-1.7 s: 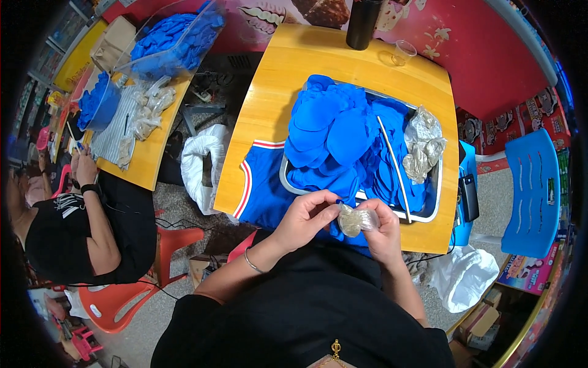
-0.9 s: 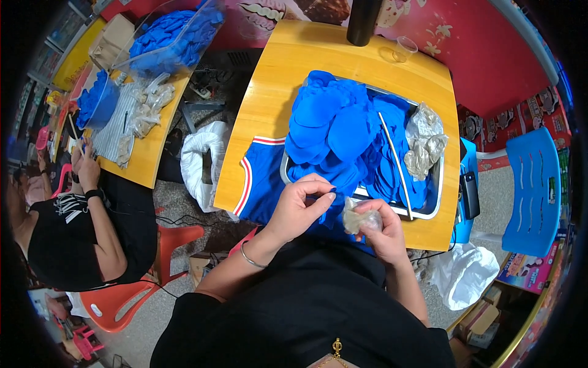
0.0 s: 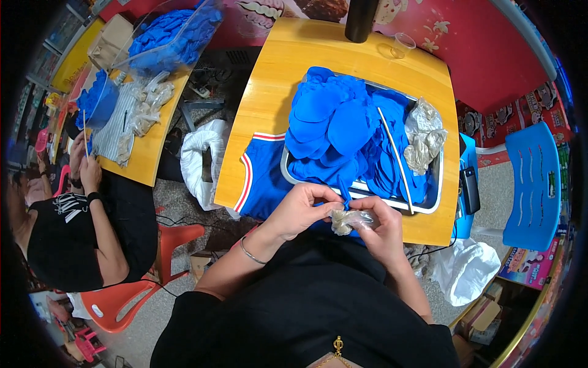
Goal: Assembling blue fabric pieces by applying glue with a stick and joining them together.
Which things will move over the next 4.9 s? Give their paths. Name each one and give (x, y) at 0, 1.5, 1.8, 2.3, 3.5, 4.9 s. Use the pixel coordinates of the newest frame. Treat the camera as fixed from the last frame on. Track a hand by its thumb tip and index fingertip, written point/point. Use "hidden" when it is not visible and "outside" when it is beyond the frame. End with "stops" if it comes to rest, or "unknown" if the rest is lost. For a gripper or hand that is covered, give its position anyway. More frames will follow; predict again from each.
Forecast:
blue fabric piece: (345, 195) (355, 192) (350, 192) (353, 195) (346, 190) (362, 197)
right hand: (353, 218)/(355, 203) (358, 216)/(359, 206) (357, 214)/(361, 206) (357, 214)/(359, 206) (363, 209)/(363, 204) (354, 229)/(362, 214)

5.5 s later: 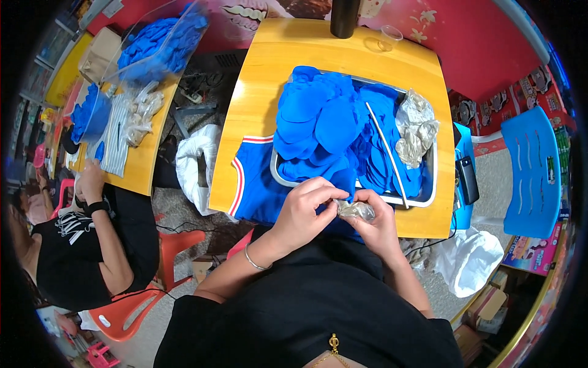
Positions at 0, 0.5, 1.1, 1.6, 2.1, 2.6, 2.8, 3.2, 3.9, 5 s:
blue fabric piece: (345, 189) (346, 188) (349, 192) (354, 195) (354, 192) (353, 193) (348, 217) (350, 194) (352, 197) (349, 205)
small clear plastic bag of beige filling: (355, 210) (358, 208) (357, 212) (359, 209) (356, 211) (359, 211) (361, 209) (357, 210) (364, 213) (359, 224)
left hand: (336, 201)/(346, 192) (339, 201)/(345, 193) (340, 205)/(345, 196) (347, 212)/(347, 200) (343, 205)/(342, 198) (344, 205)/(344, 197) (349, 210)/(347, 198) (347, 211)/(344, 197) (347, 211)/(346, 204) (350, 223)/(346, 219)
right hand: (349, 214)/(355, 199) (350, 211)/(361, 203) (349, 212)/(362, 204) (351, 211)/(364, 203) (353, 214)/(362, 203) (356, 210)/(366, 203) (355, 208)/(368, 202) (354, 212)/(365, 202) (354, 213)/(365, 203) (355, 229)/(362, 218)

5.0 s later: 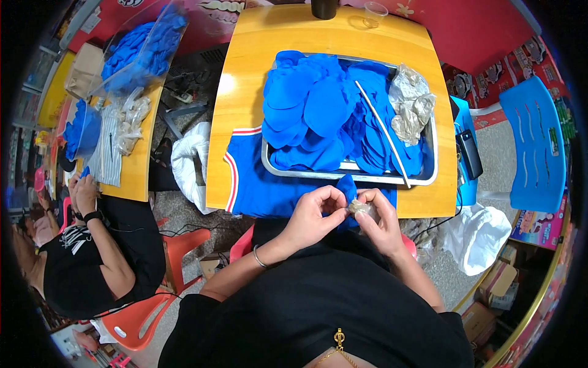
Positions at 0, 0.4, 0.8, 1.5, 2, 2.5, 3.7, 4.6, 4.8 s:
blue fabric piece: (347, 190) (349, 193) (353, 194) (347, 193) (353, 195) (356, 212) (354, 208) (351, 197) (340, 206)
small clear plastic bag of beige filling: (360, 209) (363, 208) (369, 206) (366, 208) (372, 210) (376, 211) (375, 208) (374, 219) (365, 210)
left hand: (350, 209)/(346, 205) (346, 210)/(345, 205) (354, 211)/(350, 208) (351, 208)/(348, 206) (357, 208)/(352, 207) (353, 203)/(355, 203) (358, 207)/(350, 189) (347, 210)/(346, 202) (348, 207)/(347, 203)
right hand: (356, 215)/(362, 203) (356, 206)/(364, 202) (362, 201)/(370, 187) (364, 213)/(367, 196) (367, 211)/(367, 199) (365, 212)/(374, 196) (366, 206)/(374, 197) (374, 237)/(370, 195) (372, 229)/(370, 193)

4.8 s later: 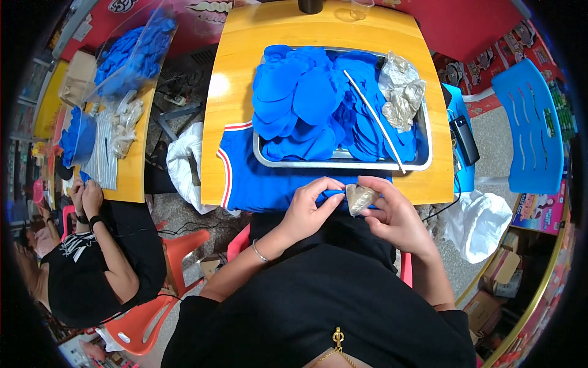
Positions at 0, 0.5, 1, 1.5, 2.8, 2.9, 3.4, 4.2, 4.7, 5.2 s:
small clear plastic bag of beige filling: (360, 198) (359, 195) (355, 199) (352, 199) (350, 198) (349, 198) (345, 190) hidden hidden (348, 190)
right hand: (369, 216)/(364, 180) (361, 192)/(365, 182) (361, 200)/(357, 188) (363, 200)/(360, 190) (358, 201)/(358, 194) (358, 201)/(358, 195) (359, 193)/(362, 192) (357, 193)/(360, 191) (359, 197)/(362, 196) (363, 191)/(361, 186)

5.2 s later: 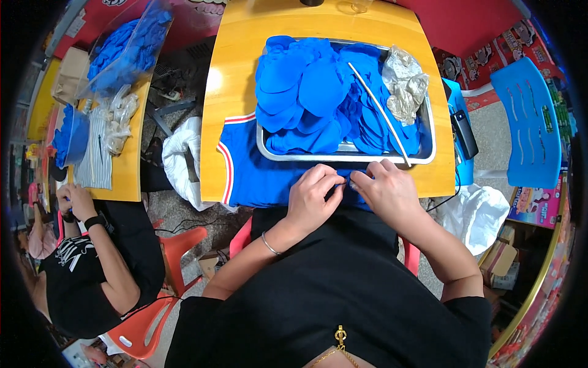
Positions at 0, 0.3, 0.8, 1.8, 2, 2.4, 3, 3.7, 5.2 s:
blue fabric piece: (344, 182) (343, 182) (337, 187) (336, 187) (340, 187) (342, 185) (338, 186) (339, 192) (353, 205)
small clear plastic bag of beige filling: (354, 184) (353, 184) (358, 184) (355, 187) (350, 188) (348, 187) (346, 187) (346, 190) (355, 199)
left hand: (341, 183)/(341, 180) (342, 184)/(344, 179) (342, 186)/(341, 181) (341, 187)/(341, 181) (339, 186)/(339, 181) (341, 188)/(341, 183) (336, 190)/(334, 187) (339, 198)/(336, 187) (341, 211)/(345, 197)
right hand: (369, 185)/(368, 179) (366, 185)/(365, 179) (365, 187)/(362, 178) (358, 190)/(361, 184) (358, 187)/(361, 182) (355, 187)/(358, 184) (351, 188)/(352, 180) (357, 198)/(360, 186) (360, 208)/(369, 197)

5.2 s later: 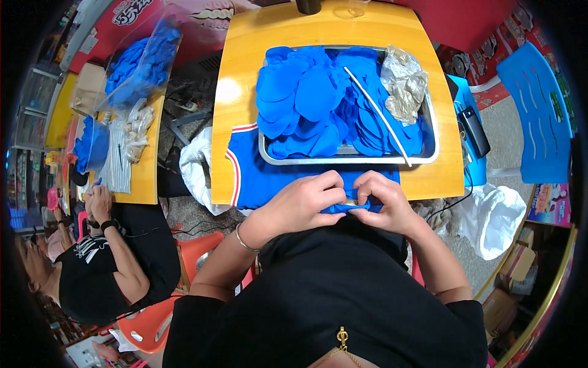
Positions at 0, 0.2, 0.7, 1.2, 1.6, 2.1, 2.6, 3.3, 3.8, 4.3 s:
blue fabric piece: (349, 206) (346, 187) (342, 163) (328, 167) (329, 165) (498, 277) (313, 180) (443, 206) (397, 191) (329, 135)
left hand: (338, 212)/(340, 199) (339, 190)/(333, 153) (284, 143)/(348, 135) (328, 175)/(333, 151) (322, 170)/(329, 148) (280, 129)/(337, 114) (297, 130)/(346, 121) (281, 124)/(332, 104) (272, 124)/(328, 103) (320, 143)/(331, 136)
right hand: (357, 209)/(364, 198) (366, 188)/(372, 175) (357, 154)/(356, 139) (345, 176)/(336, 156) (340, 176)/(350, 160) (361, 210)/(383, 195) (319, 175)/(315, 151) (422, 134)/(414, 146) (418, 164)/(401, 145) (332, 171)/(323, 139)

